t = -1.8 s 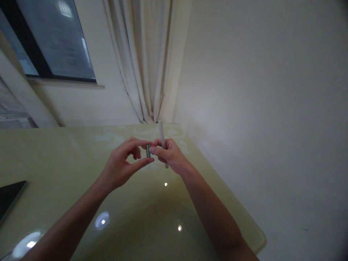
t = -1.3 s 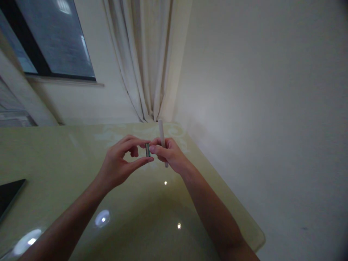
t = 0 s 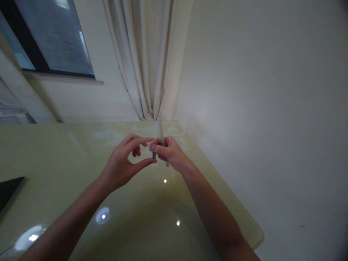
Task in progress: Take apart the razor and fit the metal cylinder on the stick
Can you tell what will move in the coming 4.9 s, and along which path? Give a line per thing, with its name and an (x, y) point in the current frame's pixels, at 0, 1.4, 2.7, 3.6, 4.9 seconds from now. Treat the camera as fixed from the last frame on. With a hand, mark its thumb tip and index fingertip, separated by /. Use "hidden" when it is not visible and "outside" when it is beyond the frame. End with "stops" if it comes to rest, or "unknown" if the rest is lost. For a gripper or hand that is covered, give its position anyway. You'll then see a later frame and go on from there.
small metal razor cylinder: (154, 152) (143, 140) (141, 139) (141, 138) (144, 142)
left hand: (156, 158)/(155, 141) (144, 144)/(144, 134) (142, 143)/(143, 133) (142, 142)/(143, 133) (144, 144)/(146, 134)
right hand: (148, 147)/(152, 151) (152, 138)/(159, 153) (153, 139)/(158, 153) (152, 138)/(158, 154) (150, 140)/(156, 155)

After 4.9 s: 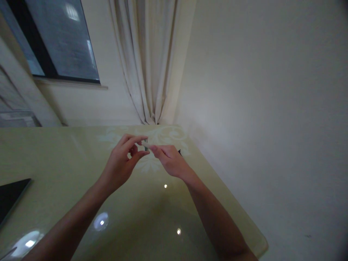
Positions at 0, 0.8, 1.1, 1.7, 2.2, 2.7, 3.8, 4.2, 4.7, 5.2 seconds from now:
right hand: (152, 144)/(157, 159) (156, 140)/(162, 157) (154, 142)/(157, 157) (153, 143)/(160, 158) (152, 144)/(161, 159) (155, 142)/(161, 157) (153, 145)/(161, 159) (155, 143)/(163, 157) stops

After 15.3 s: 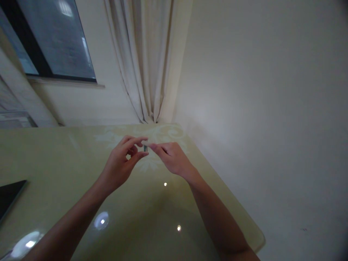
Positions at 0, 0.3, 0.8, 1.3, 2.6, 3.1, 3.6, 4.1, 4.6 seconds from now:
left hand: (146, 150)/(148, 139) (148, 151)/(148, 140) (152, 154)/(150, 142) (154, 157)/(151, 140) (147, 152)/(148, 140) (148, 152)/(148, 141) (149, 155)/(150, 143) stops
right hand: (152, 143)/(161, 157) (153, 141)/(158, 153) (151, 146)/(151, 151) (146, 149)/(151, 153) (153, 150)/(155, 164) (154, 149)/(155, 165) (153, 149)/(156, 162) (156, 145)/(160, 159) (156, 144)/(162, 158)

